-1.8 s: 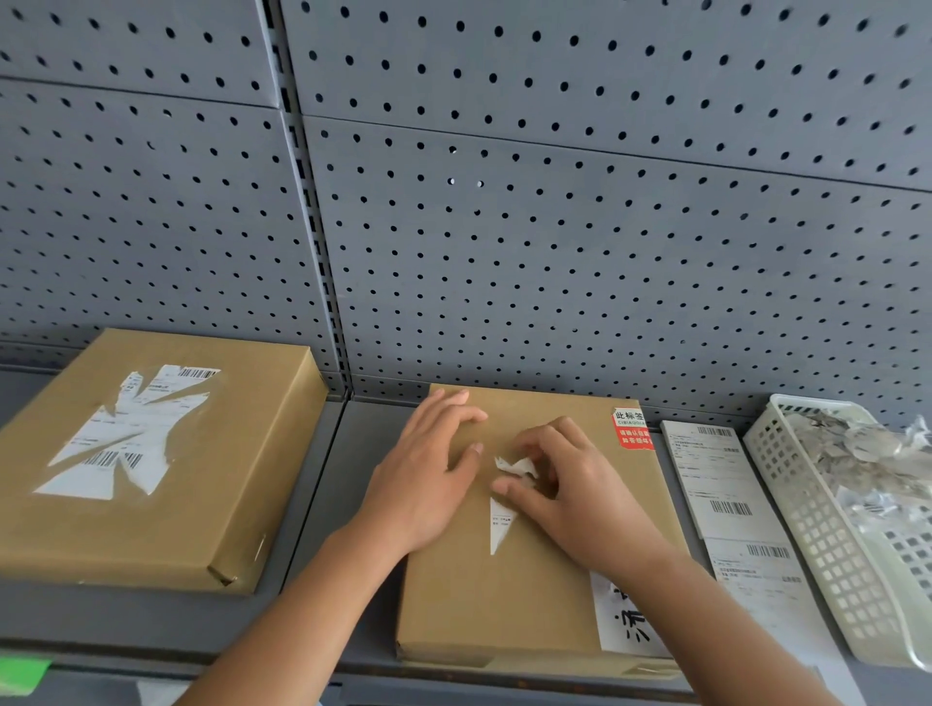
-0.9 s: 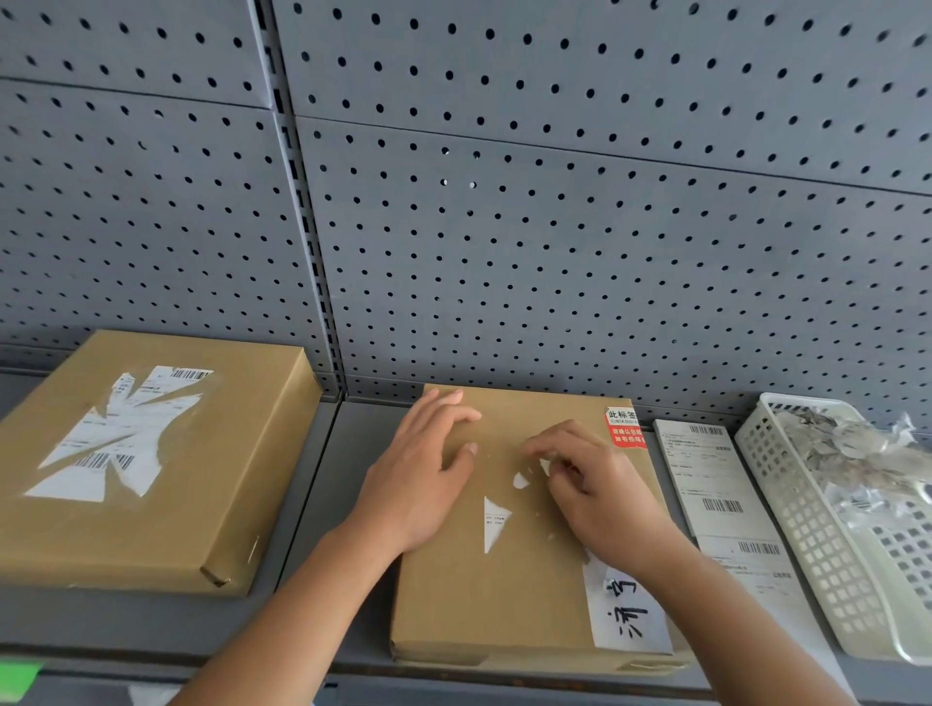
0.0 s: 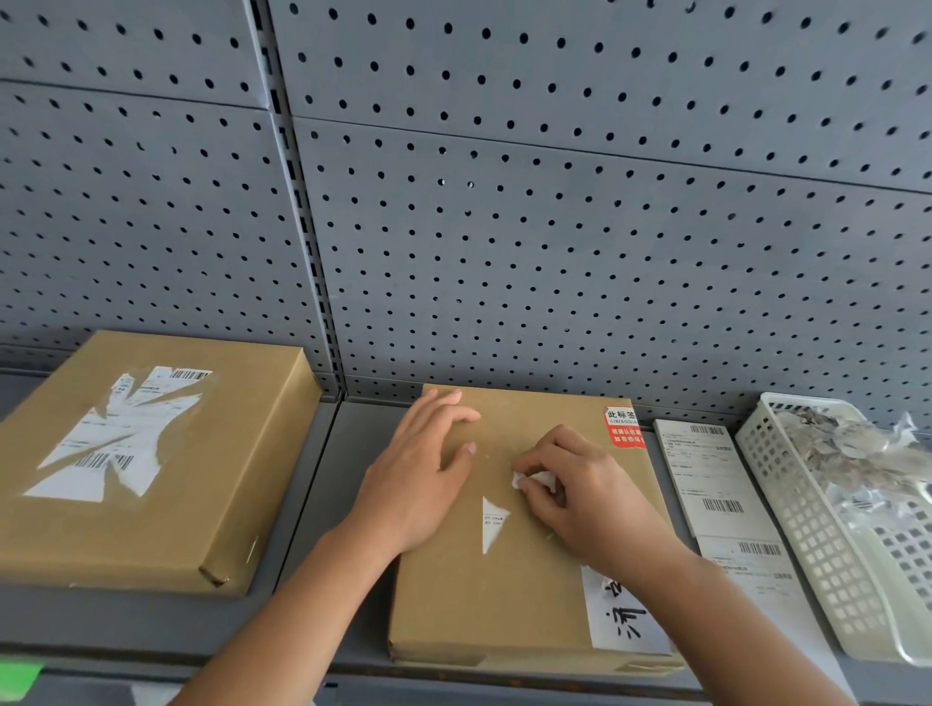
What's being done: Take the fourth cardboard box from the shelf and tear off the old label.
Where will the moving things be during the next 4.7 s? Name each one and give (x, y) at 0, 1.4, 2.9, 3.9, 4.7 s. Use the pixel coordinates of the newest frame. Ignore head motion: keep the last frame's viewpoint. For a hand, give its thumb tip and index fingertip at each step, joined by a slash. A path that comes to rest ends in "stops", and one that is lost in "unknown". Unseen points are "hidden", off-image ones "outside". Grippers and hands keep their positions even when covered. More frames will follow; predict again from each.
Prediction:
crumpled white label scrap: (539, 479) (526, 479) (586, 458) (915, 464) (919, 464)
right hand: (520, 484)/(516, 478) (520, 478)/(520, 480) (597, 462)/(588, 454) (914, 467)/(923, 468) (929, 468)/outside

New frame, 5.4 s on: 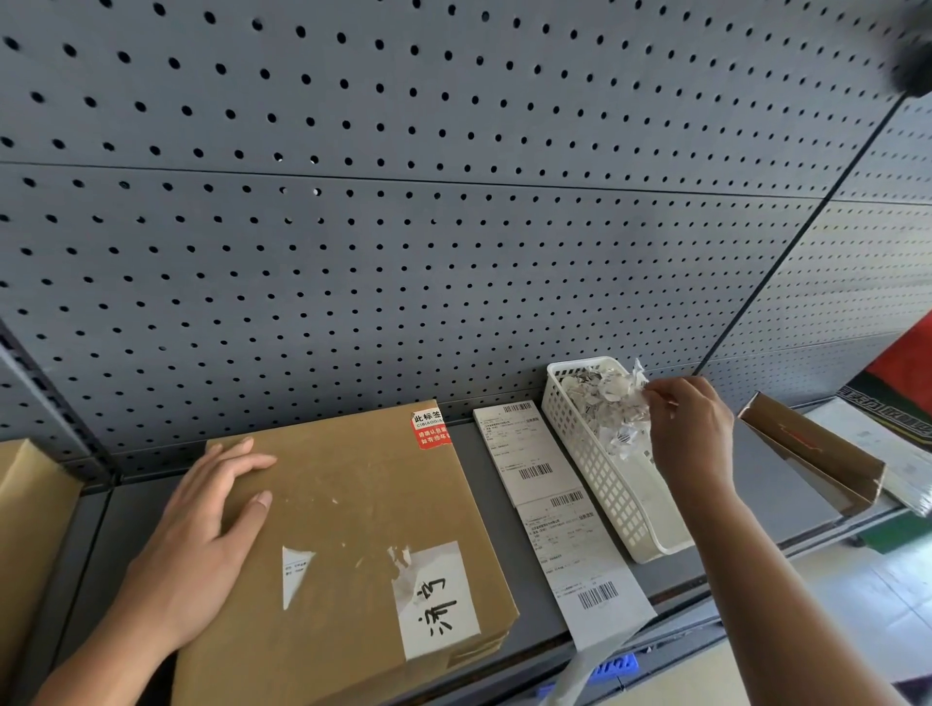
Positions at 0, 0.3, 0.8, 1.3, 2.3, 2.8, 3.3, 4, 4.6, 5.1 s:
crumpled white label scrap: (642, 390) (634, 396) (648, 411) hidden hidden hidden hidden hidden hidden hidden
right hand: (651, 393)/(646, 391) (641, 400)/(632, 396) (637, 405)/(633, 405) (640, 413)/(631, 413) (642, 387)/(648, 394) (646, 426)/(636, 439) (641, 410)/(636, 424) (654, 390)/(649, 393) (595, 377)/(580, 372) (479, 393)/(464, 388)

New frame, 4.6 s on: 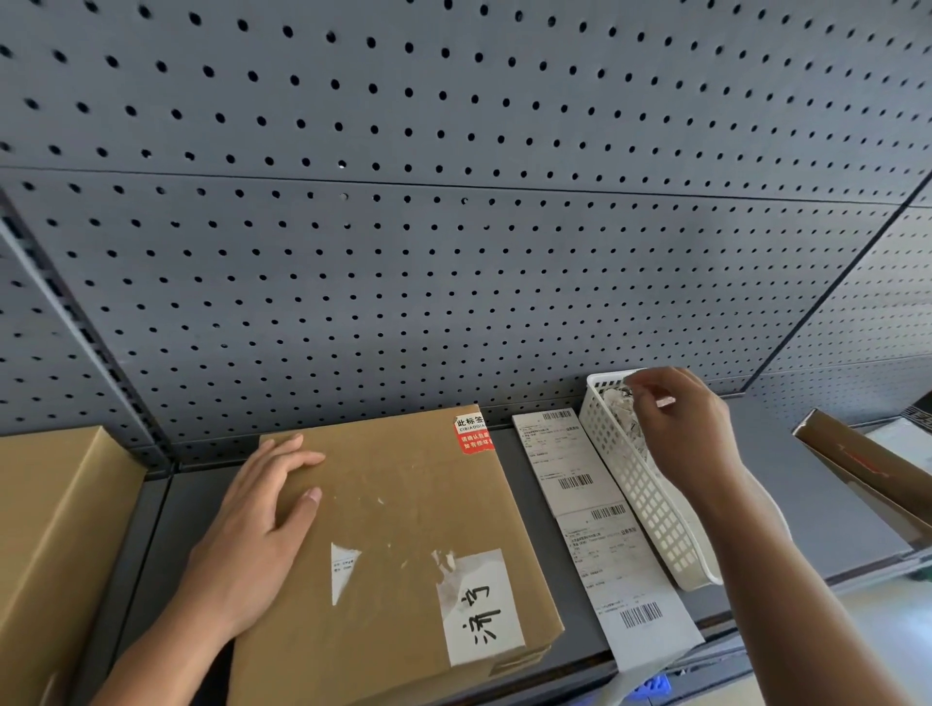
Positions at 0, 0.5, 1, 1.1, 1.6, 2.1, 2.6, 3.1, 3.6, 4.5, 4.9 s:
triangular white label scrap: (342, 569) (342, 569) (342, 569) (342, 569) (342, 569) (338, 572) (337, 571) (336, 572) (339, 576) (341, 581) (337, 590)
right hand: (644, 388)/(628, 382) (523, 400)/(508, 394) (426, 459)/(405, 455) (409, 473)/(389, 473) (351, 538)/(325, 544) (349, 542)/(327, 543) (356, 539)/(335, 542) (350, 551)/(335, 547) (345, 544)/(330, 548) (357, 546)/(342, 552) (334, 568)/(323, 577)

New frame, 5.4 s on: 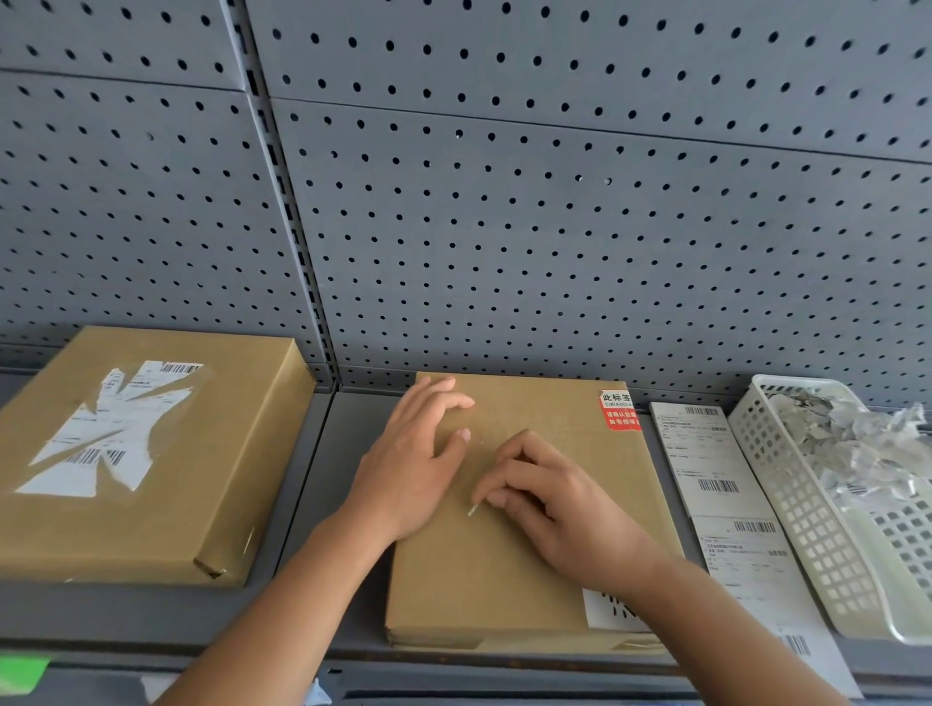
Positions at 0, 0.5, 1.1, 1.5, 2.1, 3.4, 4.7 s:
triangular white label scrap: (475, 508) (496, 496) stops
right hand: (493, 489)/(475, 499) (510, 487)/(509, 488) (498, 495)/(484, 478) (504, 496)/(491, 495) (513, 486)/(492, 492) (510, 497)/(496, 498) (491, 507)/(497, 495)

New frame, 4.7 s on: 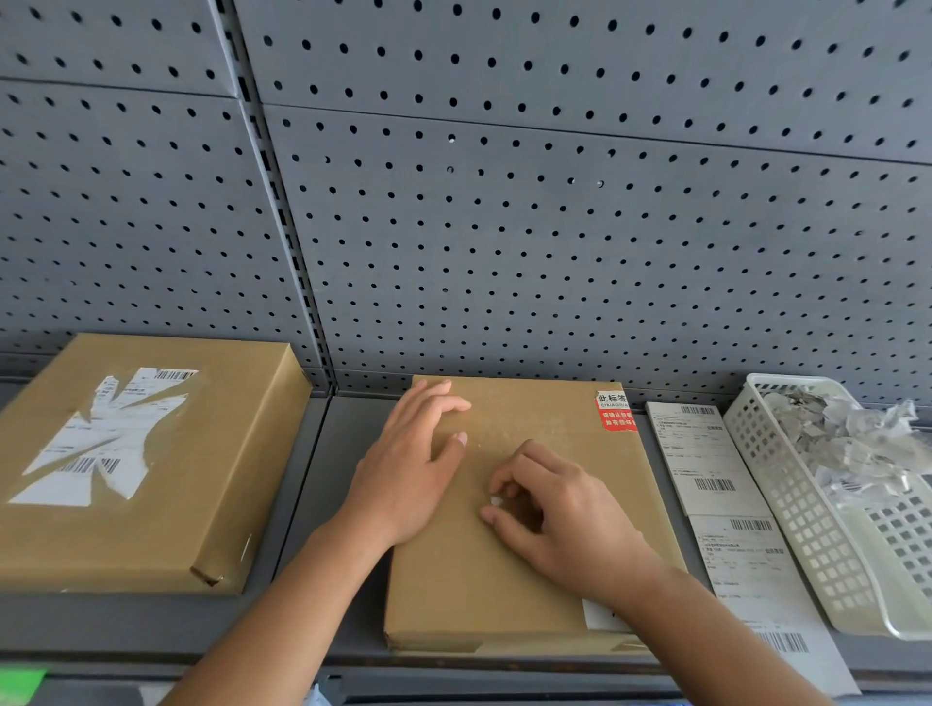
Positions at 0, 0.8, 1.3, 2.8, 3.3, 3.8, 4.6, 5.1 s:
triangular white label scrap: (495, 501) (511, 476) hidden hidden (925, 467) hidden hidden hidden
left hand: (462, 431)/(472, 404) (463, 432)/(473, 405) (464, 431)/(473, 404) (470, 434)/(479, 404) (473, 435)/(485, 409) (470, 435)/(479, 408) (474, 429)/(476, 403) (560, 420)/(571, 404)
right hand: (488, 510)/(495, 498) (515, 478)/(501, 475) (521, 469)/(520, 470) (871, 421)/(869, 419) (894, 446)/(892, 448) (914, 445)/(906, 444) (702, 557)/(723, 504) (718, 554)/(725, 525)

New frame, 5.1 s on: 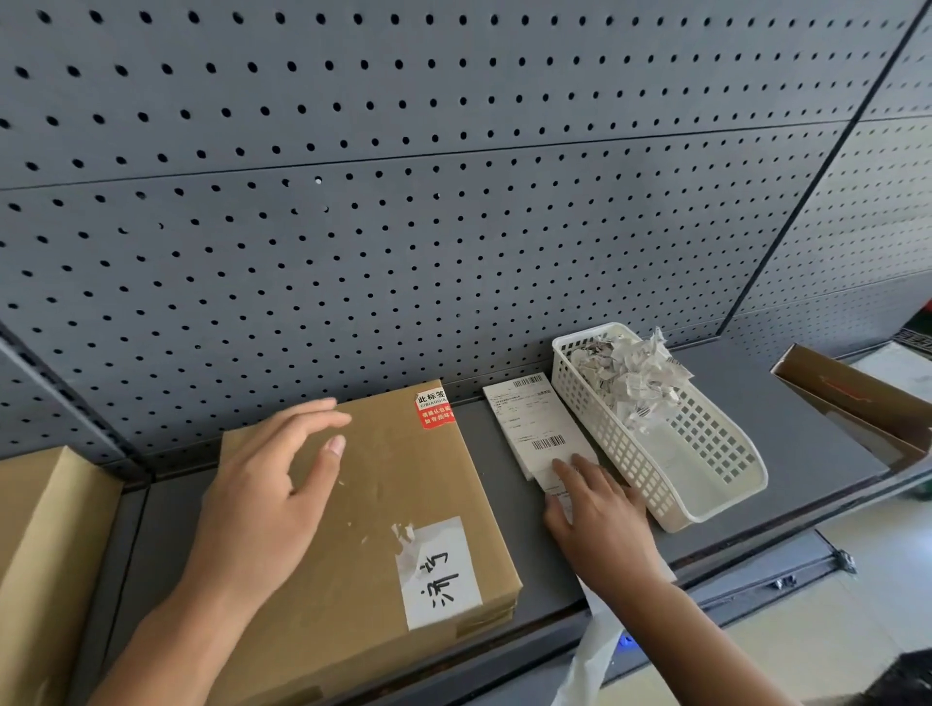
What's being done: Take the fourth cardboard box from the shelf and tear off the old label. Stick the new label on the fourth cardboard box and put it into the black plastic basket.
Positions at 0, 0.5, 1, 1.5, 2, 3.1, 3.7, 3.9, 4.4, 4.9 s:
long strip of barcode shipping labels: (571, 512) (594, 456) (568, 485) (580, 473) (584, 478) (605, 474) (610, 453) (609, 449) (592, 432) (594, 434)
left hand: (337, 442)/(351, 422) (549, 438)/(544, 453) (550, 407)/(564, 421) (550, 394)/(554, 394) (549, 406)/(545, 397) (575, 416)/(580, 392) (566, 389)/(564, 366) (590, 425)/(591, 378) (558, 413)/(581, 420) (589, 448)/(567, 423)
right hand: (553, 506)/(559, 477) (575, 448)/(572, 446) (561, 447)/(556, 424) (571, 426)/(567, 393) (573, 432)/(567, 402) (608, 406)/(599, 391) (627, 386)/(610, 370) (623, 380)/(603, 366) (634, 365)/(616, 352) (640, 362)/(620, 348)

